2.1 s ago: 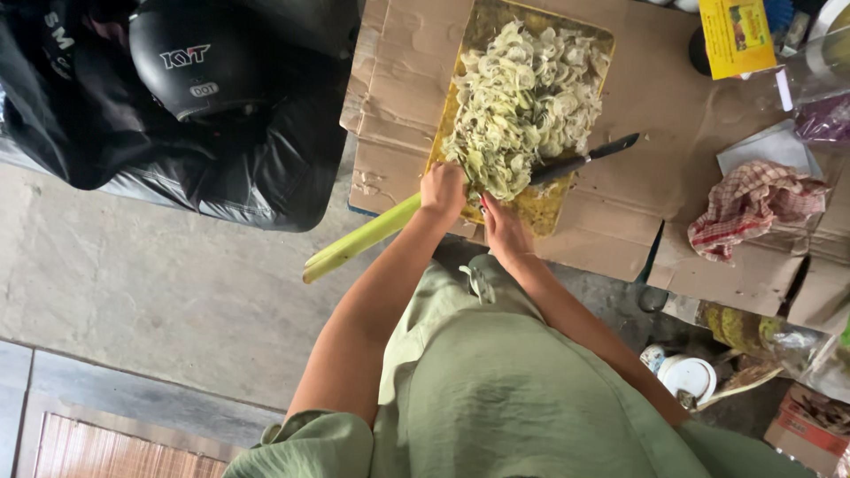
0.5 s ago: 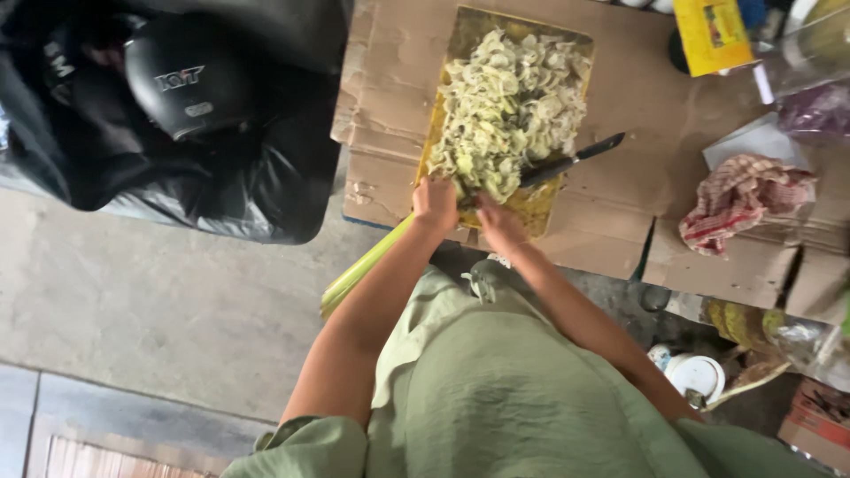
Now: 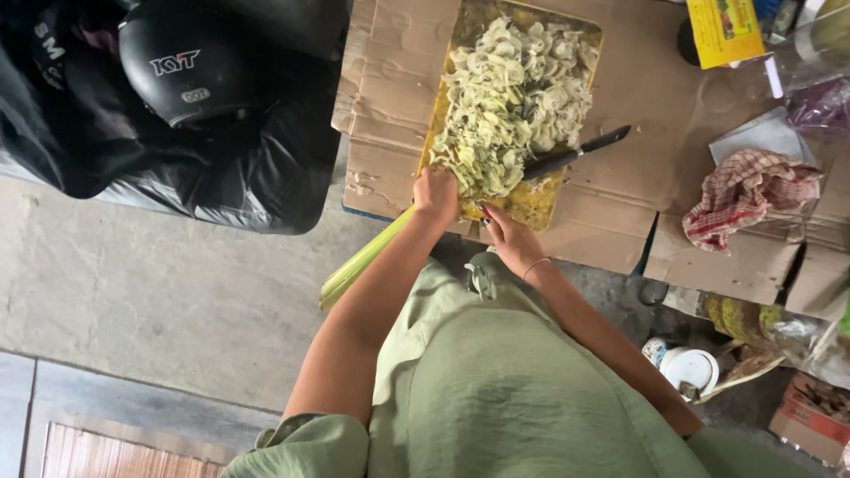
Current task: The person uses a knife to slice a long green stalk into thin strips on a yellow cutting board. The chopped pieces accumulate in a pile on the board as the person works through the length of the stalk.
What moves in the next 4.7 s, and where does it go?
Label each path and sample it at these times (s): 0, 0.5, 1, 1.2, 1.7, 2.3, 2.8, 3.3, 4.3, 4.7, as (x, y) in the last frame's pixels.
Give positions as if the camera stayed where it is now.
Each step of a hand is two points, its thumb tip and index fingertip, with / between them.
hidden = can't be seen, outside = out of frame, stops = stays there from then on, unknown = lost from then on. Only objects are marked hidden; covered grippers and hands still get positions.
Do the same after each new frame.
long green stalk: (381, 244) (381, 244) (381, 244) (382, 246) (381, 248) (380, 247) (385, 253) (427, 184) (426, 184) (370, 236)
small red-handled knife: (482, 210) (484, 202) (475, 203) (471, 188) (482, 212) (472, 189) (490, 198) (469, 201) (493, 192) (497, 175)
left hand: (449, 194)/(448, 183) (453, 201)/(445, 179) (450, 196)/(447, 182) (452, 198)/(448, 180) (453, 195)/(446, 184) (453, 196)/(447, 175) (449, 191)/(434, 162) (433, 203)/(416, 172) (429, 207)/(416, 173) (456, 205)/(451, 170)
right hand: (488, 221)/(483, 203) (494, 212)/(485, 203) (482, 211)/(477, 196) (478, 199)/(477, 184) (492, 218)/(487, 200) (479, 199)/(477, 183) (496, 200)/(487, 194) (476, 212)/(475, 190) (507, 203)/(496, 185) (513, 188)/(503, 166)

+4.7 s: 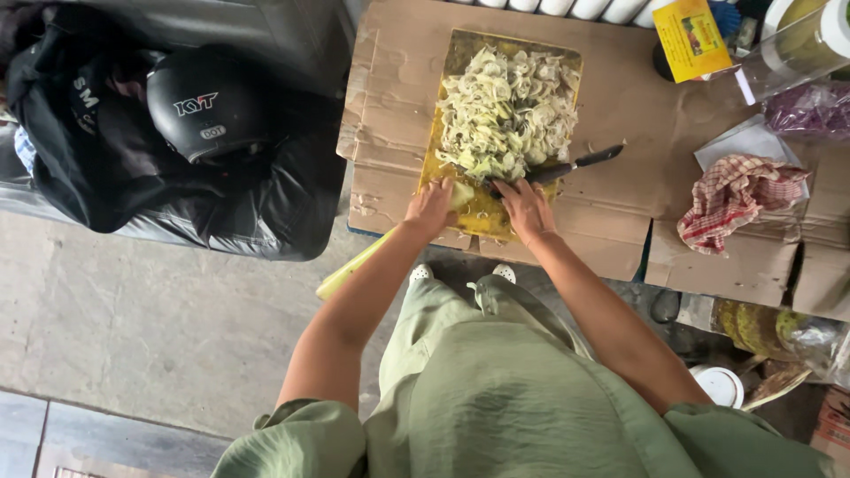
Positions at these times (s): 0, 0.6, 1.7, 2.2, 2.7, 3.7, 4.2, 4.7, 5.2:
long green stalk: (375, 250) (385, 250) (383, 234) stops
small red-handled knife: (491, 187) (494, 205) (498, 222) (496, 222) (494, 212) (492, 207) (491, 221) (490, 213) (492, 223)
left hand: (455, 217)/(448, 185) (454, 206)/(448, 172) (454, 206)/(458, 193) (456, 205)/(455, 198) stops
right hand: (507, 198)/(496, 177) (504, 214)/(502, 198) (507, 233)/(501, 216) (505, 233)/(499, 215) (501, 221)/(498, 206) (498, 215)/(495, 200) (500, 233)/(496, 219) (499, 220)/(495, 206) (501, 235)/(496, 219)

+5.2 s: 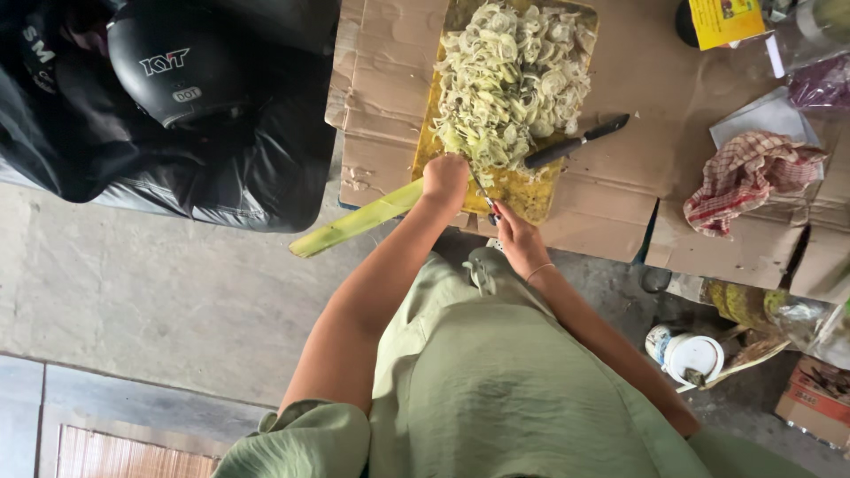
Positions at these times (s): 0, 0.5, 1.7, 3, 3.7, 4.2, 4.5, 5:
long green stalk: (375, 214) (375, 218) (375, 234) stops
small red-handled knife: (493, 207) (489, 191) (478, 195) (481, 196) (485, 204) (479, 190) (485, 205) (476, 189)
right hand: (502, 220)/(498, 203) (496, 196)/(493, 181) (486, 210)/(484, 194) (490, 210)/(488, 192) (493, 215)/(489, 199) (486, 194)/(480, 185) (494, 217)/(491, 202) (480, 194)/(478, 177)

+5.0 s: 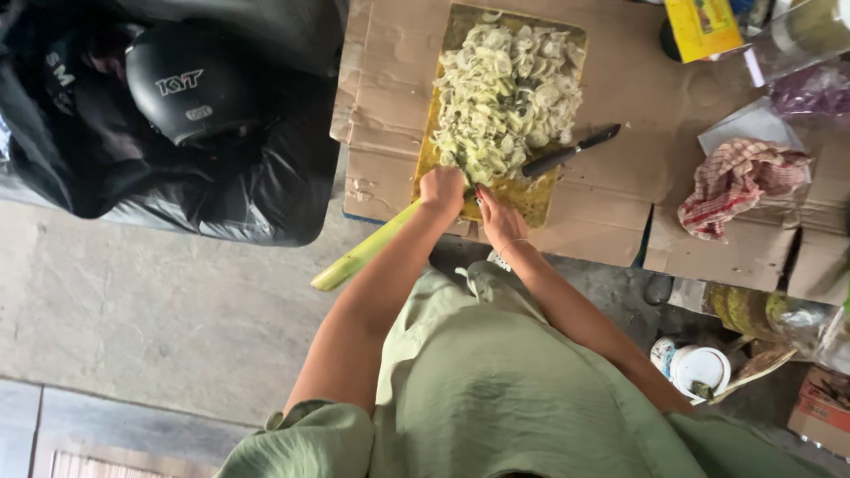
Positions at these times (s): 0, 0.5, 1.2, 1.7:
small red-handled knife: (478, 195) (487, 211) stops
right hand: (482, 200)/(479, 184) (494, 221)/(490, 205) stops

